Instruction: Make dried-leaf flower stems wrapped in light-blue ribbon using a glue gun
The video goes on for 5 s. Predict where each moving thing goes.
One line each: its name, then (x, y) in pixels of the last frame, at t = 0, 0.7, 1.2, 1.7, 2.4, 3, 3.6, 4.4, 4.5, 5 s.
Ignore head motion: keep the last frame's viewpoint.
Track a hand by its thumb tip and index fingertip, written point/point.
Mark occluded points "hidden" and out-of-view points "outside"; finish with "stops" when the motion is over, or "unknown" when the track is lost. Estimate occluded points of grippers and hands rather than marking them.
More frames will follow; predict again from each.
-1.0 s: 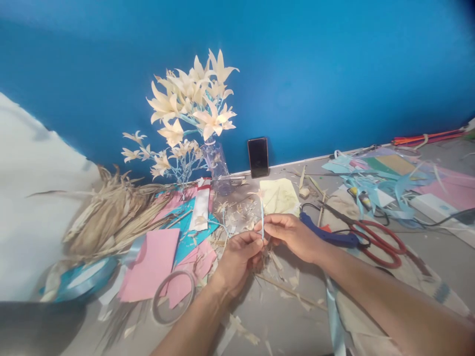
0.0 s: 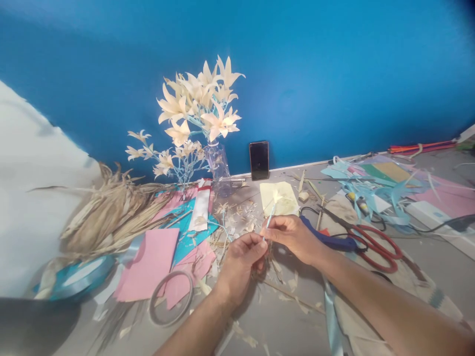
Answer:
dried-leaf flower stem wrapped in light-blue ribbon: (269, 220) (271, 213) (272, 212) (275, 206) (258, 238) (259, 226) (267, 220) (258, 222) stops
two-flower sprig with light-blue stems: (226, 230) (226, 230) (224, 227) (231, 215) (224, 198) (244, 212) (247, 212) (241, 214) stops
left hand: (269, 241)/(265, 251) (256, 238)/(259, 248) (224, 231)/(227, 239) (236, 225)/(231, 234) (233, 202)/(235, 210) (258, 222)/(258, 230) (264, 230)/(268, 229) (255, 223)/(258, 239) (257, 223)/(259, 238) (258, 226)/(254, 228)
right hand: (261, 233)/(267, 241) (262, 227)/(268, 235) (267, 220)/(272, 229) (264, 221)/(269, 230) (261, 265)/(263, 267) (264, 230)/(264, 236) (263, 227)/(270, 232) (263, 234)/(267, 241) stops

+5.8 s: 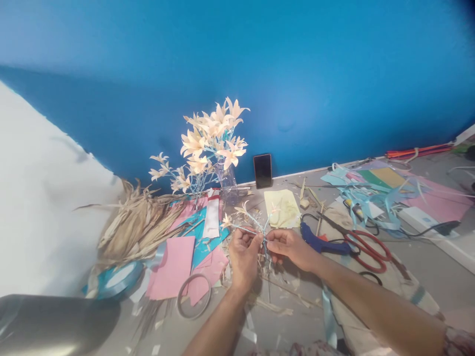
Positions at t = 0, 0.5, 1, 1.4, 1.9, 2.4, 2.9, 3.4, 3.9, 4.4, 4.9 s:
left hand: (262, 232)/(255, 234) (263, 233)/(255, 235) (260, 231)/(253, 233) (263, 232)/(255, 235) (263, 233)/(256, 235) (272, 237)/(268, 238) (269, 234)/(270, 241) (272, 237)/(269, 241) (268, 235)/(268, 243) (266, 233)/(264, 244) (265, 235)/(264, 248)
right hand: (265, 245)/(266, 249) (264, 247)/(269, 250) (264, 247)/(270, 250) (264, 247)/(270, 251) (266, 238)/(269, 254) (269, 232)/(280, 249) (268, 236)/(280, 254) (270, 235)/(280, 252) (270, 236)/(278, 252) (270, 237)/(278, 253) (269, 238)/(270, 245)

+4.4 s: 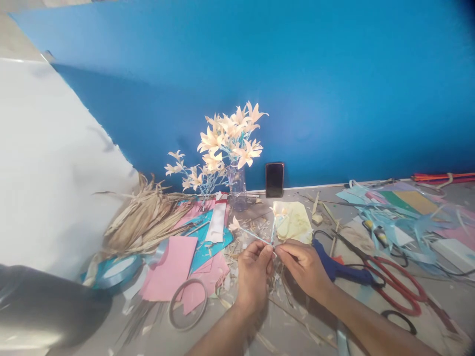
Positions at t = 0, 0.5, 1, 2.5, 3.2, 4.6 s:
dried-leaf flower stem wrapped in light-blue ribbon: (272, 238) (274, 240) (274, 242) (283, 242) (283, 249) (287, 246)
two-flower sprig with light-blue stems: (255, 234) (258, 236) (259, 233) (266, 237) (265, 245) (273, 237)
left hand: (274, 243)/(271, 255) (273, 244)/(270, 260) (273, 243)/(268, 254) (282, 250)/(276, 261) (276, 255)/(277, 262) (285, 253)/(280, 260)
right hand: (279, 248)/(286, 268) (277, 249)/(277, 258) (278, 249)/(278, 260) (281, 246)/(282, 258) (278, 251)/(280, 258) (288, 252)/(283, 254)

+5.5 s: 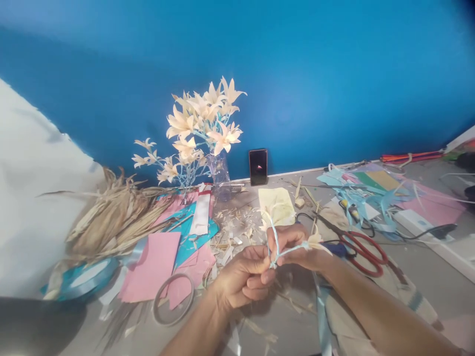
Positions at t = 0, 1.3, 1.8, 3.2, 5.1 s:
dried-leaf flower stem wrapped in light-blue ribbon: (277, 254) (264, 225) (257, 226) (237, 218) (222, 252)
two-flower sprig with light-blue stems: (272, 239) (248, 225) (240, 220) (218, 219) (201, 253)
left hand: (273, 265)/(275, 265) (264, 237)/(263, 241) (261, 236)/(254, 236) (245, 230)/(240, 235) (236, 264)/(234, 270)
right hand: (277, 264)/(277, 264) (267, 229)/(268, 233) (278, 214)/(284, 234) (356, 173)/(351, 182) (259, 266)/(259, 266)

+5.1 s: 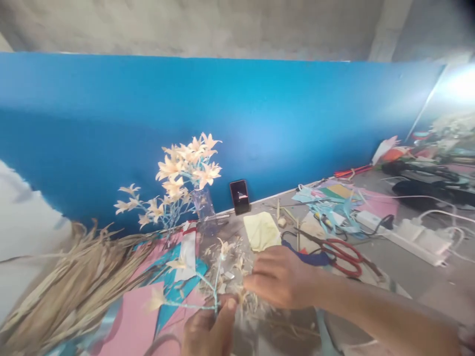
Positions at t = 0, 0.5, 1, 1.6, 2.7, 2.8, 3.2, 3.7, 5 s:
dried-leaf flower stem wrapped in light-blue ribbon: (215, 287) (222, 274) (229, 262) (236, 265) (196, 258) (194, 258) (198, 259) (208, 259) (209, 260)
two-flower sprig with light-blue stems: (193, 294) (202, 279) (210, 265) (219, 264) (178, 261) (176, 261) (186, 266) (196, 264) (196, 264)
right hand: (253, 286)/(253, 289) (257, 283)/(257, 280) (250, 278)/(250, 276) (255, 268)/(254, 272) (251, 249)/(250, 252) (250, 244)/(246, 246) (231, 284)/(235, 290) (239, 286)/(244, 294) (242, 286)/(245, 293)

